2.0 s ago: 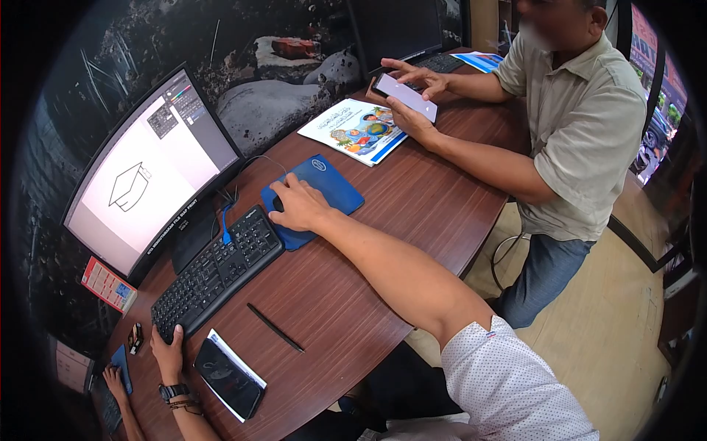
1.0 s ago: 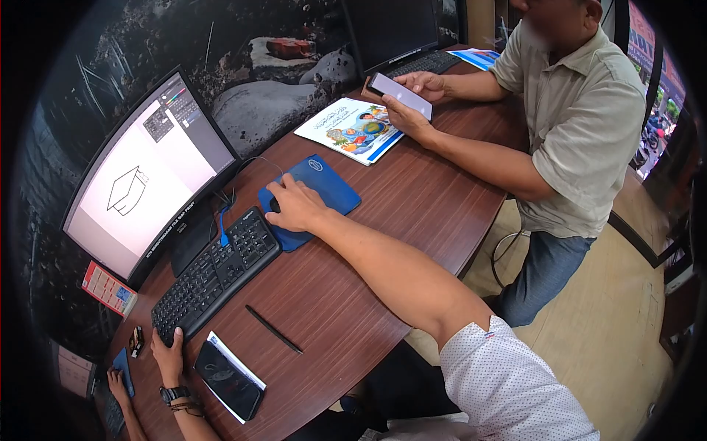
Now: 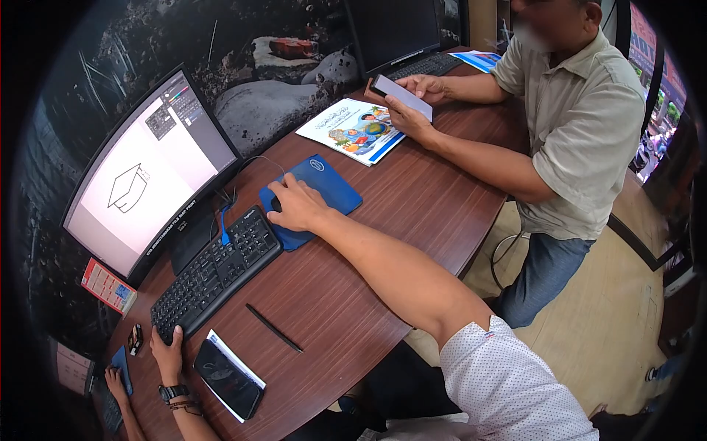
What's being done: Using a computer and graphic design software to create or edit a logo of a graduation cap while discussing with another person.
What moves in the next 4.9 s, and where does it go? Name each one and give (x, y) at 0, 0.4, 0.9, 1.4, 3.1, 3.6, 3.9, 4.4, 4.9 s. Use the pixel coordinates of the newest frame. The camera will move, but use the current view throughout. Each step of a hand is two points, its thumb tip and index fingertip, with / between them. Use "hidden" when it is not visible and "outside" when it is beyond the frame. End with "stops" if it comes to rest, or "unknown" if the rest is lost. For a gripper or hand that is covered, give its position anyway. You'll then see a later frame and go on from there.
right hand: (272, 217)/(274, 187) (273, 217)/(274, 187) (272, 217)/(275, 186) (271, 217)/(273, 188) (273, 215)/(275, 186) (285, 210)/(285, 182) (284, 211)/(284, 182) (288, 208)/(286, 179) (288, 205)/(284, 185)

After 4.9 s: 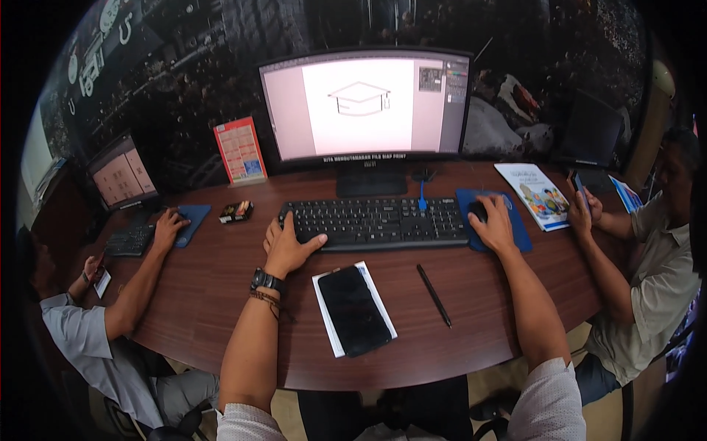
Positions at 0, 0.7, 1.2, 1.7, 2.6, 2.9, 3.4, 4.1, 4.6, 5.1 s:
left hand: (325, 240)/(288, 214) (325, 243)/(286, 216) (325, 243)/(288, 216) (325, 235)/(299, 219) (315, 234)/(294, 221) (312, 234)/(291, 233) (335, 239)/(336, 226) (327, 238)/(304, 216) (328, 242)/(303, 217) (324, 242)/(300, 223)
right hand: (474, 215)/(479, 199) (427, 242)/(420, 231) (466, 214)/(469, 200) (472, 214)/(476, 201) stops

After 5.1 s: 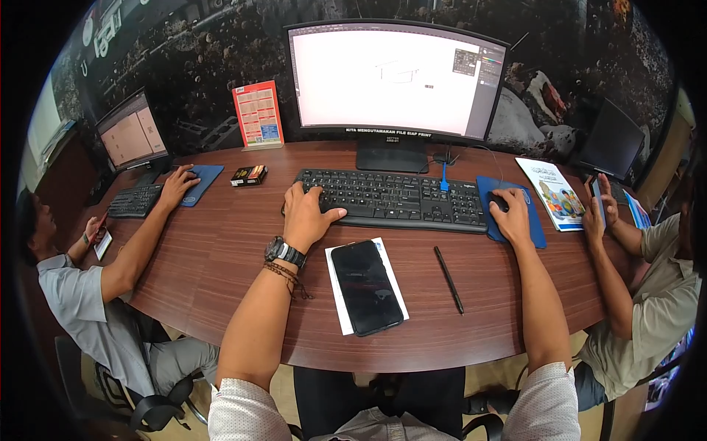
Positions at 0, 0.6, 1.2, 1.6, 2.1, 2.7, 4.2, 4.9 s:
left hand: (342, 213)/(319, 191) (349, 209)/(334, 199) (346, 212)/(332, 195) (350, 214)/(332, 195) (349, 215)/(332, 194) (349, 215)/(332, 194) (345, 210)/(325, 187) (345, 213)/(332, 192)

